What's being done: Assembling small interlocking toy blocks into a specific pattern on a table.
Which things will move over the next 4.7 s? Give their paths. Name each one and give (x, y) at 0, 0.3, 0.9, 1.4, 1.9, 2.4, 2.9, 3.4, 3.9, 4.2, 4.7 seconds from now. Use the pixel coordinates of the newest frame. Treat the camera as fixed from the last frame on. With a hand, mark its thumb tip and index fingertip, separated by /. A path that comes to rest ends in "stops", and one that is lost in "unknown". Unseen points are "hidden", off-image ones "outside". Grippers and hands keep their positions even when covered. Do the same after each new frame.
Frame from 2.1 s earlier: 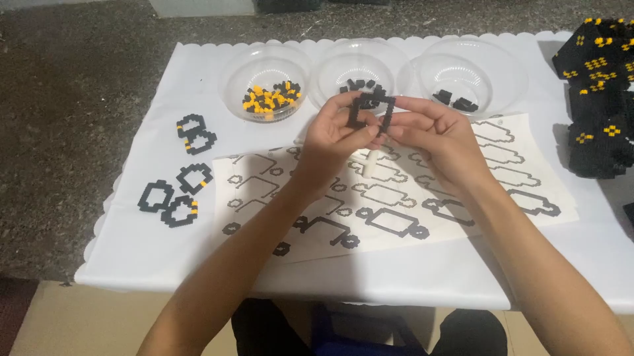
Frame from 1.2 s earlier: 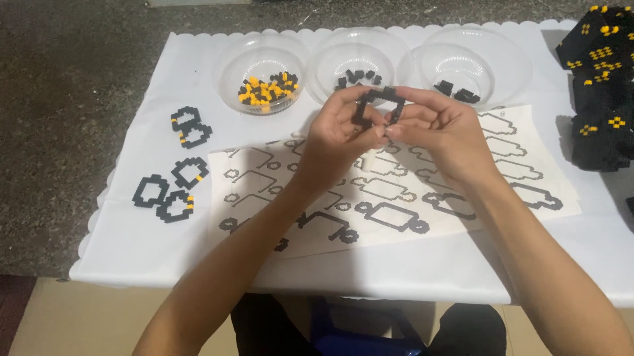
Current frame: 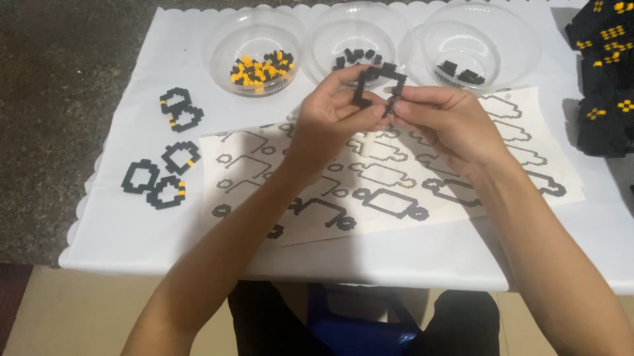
black ring of interlocking blocks: (379, 89) (378, 89) (376, 91) (376, 91) (379, 94) (380, 94) (382, 97) (365, 113) (359, 121) stops
left hand: (380, 111)/(372, 71) (378, 111)/(371, 74) (377, 112)/(368, 76) (377, 112)/(366, 75) (381, 116)/(370, 77) (384, 117)/(374, 78) (382, 119)/(376, 80) (374, 108)/(379, 91) (374, 107)/(378, 97) stops
right hand: (399, 111)/(397, 94) (399, 109)/(396, 92) (401, 111)/(396, 94) (399, 111)/(395, 95) (397, 120)/(397, 96) (389, 124)/(386, 85) (392, 125)/(391, 85) (383, 135)/(376, 94) (377, 139)/(373, 95) stops

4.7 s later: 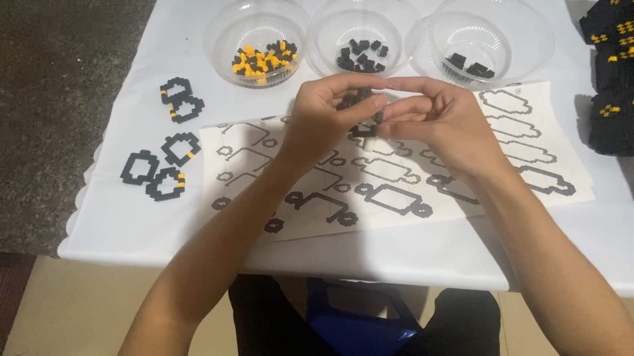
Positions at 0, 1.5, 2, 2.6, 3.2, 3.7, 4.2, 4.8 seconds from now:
black ring of interlocking blocks: (364, 114) (361, 117) (360, 118) (361, 118) (360, 122) (358, 139) (362, 129) (367, 112)
left hand: (382, 99)/(389, 86) (379, 99)/(384, 96) (378, 99)/(384, 96) (379, 102)/(384, 99) (378, 110)/(384, 105) (385, 124)/(379, 125) (380, 117)/(388, 115) (377, 87)/(379, 80)
right hand: (384, 131)/(378, 88) (382, 133)/(376, 91) (383, 135)/(375, 91) (383, 135)/(375, 89) (377, 126)/(372, 88) (374, 141)/(368, 98) (375, 134)/(376, 98) (375, 129)/(387, 84)

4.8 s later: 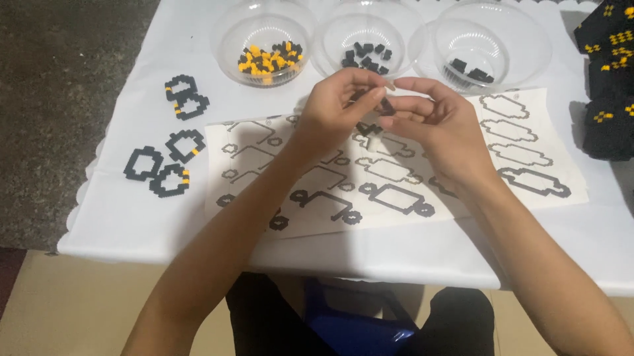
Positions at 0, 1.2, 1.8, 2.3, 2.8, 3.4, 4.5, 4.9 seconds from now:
black ring of interlocking blocks: (373, 112) (391, 97) (394, 122) (391, 125) (398, 148) (406, 153) (409, 156) (405, 159)
small white mallet: (373, 145) (373, 145) (373, 145) (373, 145) (357, 131) (397, 119) (394, 83) (392, 138)
left hand: (384, 88)/(385, 81) (388, 99)/(387, 69) (390, 107)/(391, 75) (391, 107)/(392, 81) (348, 143)/(346, 122) (373, 115)/(380, 122) (365, 90)/(380, 85) (377, 131)/(362, 148)
right hand: (381, 129)/(393, 85) (394, 106)/(413, 65) (410, 119)/(404, 74) (407, 120)/(402, 67) (406, 141)/(406, 137) (403, 149)/(392, 122) (424, 171)/(398, 120) (421, 168)/(391, 124)

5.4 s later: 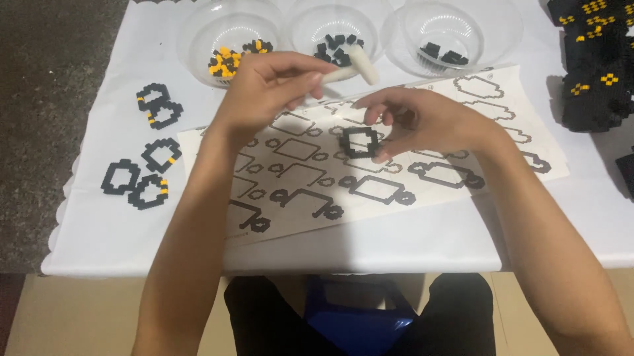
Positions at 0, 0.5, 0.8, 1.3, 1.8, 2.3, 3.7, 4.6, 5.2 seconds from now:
black ring of interlocking blocks: (360, 142) (361, 141) (361, 141) (360, 142) (359, 142) (356, 145) (364, 139) (357, 104) (342, 111)
small white mallet: (347, 71) (360, 126) (371, 110) (363, 112) (335, 132) (335, 113) (329, 78) hidden hidden
left hand: (321, 80)/(333, 72) (341, 123)/(351, 125) (350, 111)/(362, 106) (342, 112)/(357, 109) (318, 128)/(326, 131) (317, 113)/(324, 110) (308, 77)/(318, 73) (329, 95)/(339, 72) (332, 103)/(337, 86)
right hand: (378, 158)/(358, 111) (369, 164)/(355, 107) (371, 167)/(355, 109) (365, 172)/(353, 116) (374, 160)/(354, 110) (371, 163)/(364, 130) (373, 161)/(356, 118) (368, 109)/(371, 95) (369, 115)/(361, 100)

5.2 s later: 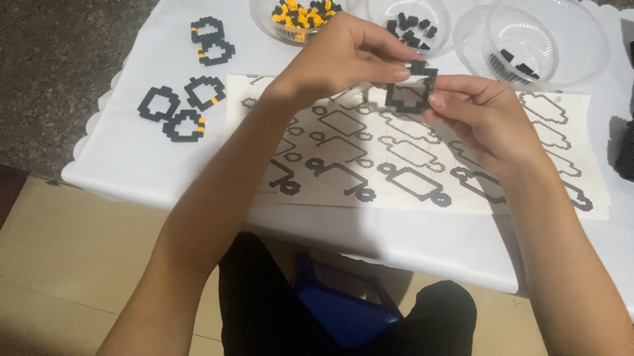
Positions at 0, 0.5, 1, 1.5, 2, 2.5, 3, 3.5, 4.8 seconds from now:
black ring of interlocking blocks: (411, 89) (415, 86) (415, 92) (416, 89) (382, 28) outside outside outside (417, 45)
left hand: (411, 76)/(421, 59) (415, 72)/(423, 57) (417, 75)/(424, 59) (418, 76)/(427, 59) (384, 8)/outside outside outside outside (429, 37)/(433, 14)
right hand: (435, 102)/(430, 84) (444, 96)/(436, 82) (442, 96)/(434, 84) (443, 96)/(433, 87) (456, 81)/(442, 72) (425, 36)/(413, 32) (315, 14)/outside outside (446, 78)/(450, 52)

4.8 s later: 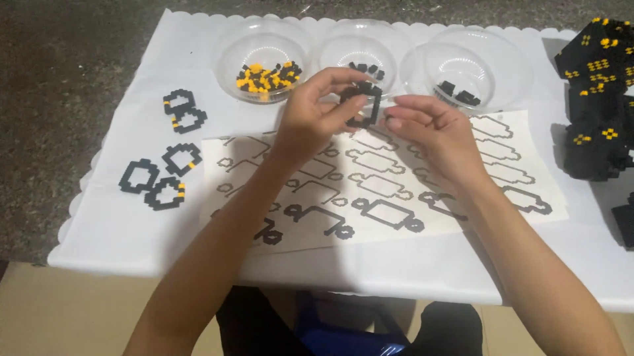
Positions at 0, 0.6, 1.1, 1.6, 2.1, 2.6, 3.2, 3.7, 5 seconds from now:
black ring of interlocking blocks: (361, 105) (365, 124) (357, 120) (359, 122) (361, 125) (366, 123) (360, 123) (361, 121) (362, 148)
left hand: (368, 99)/(368, 79) (382, 124)/(379, 93) (370, 109)/(379, 99) (374, 116)/(384, 102) (375, 127)/(388, 102) (379, 131)/(386, 101) (374, 136)/(381, 101) (380, 135)/(383, 97) (354, 135)/(368, 107)
right hand: (394, 124)/(394, 101) (397, 125)/(400, 109) (389, 130)/(390, 118) (390, 131)/(386, 124) (386, 135)/(385, 121) (392, 126)/(392, 116) (391, 126)/(391, 116) (390, 129)/(391, 117) (386, 144)/(382, 133)

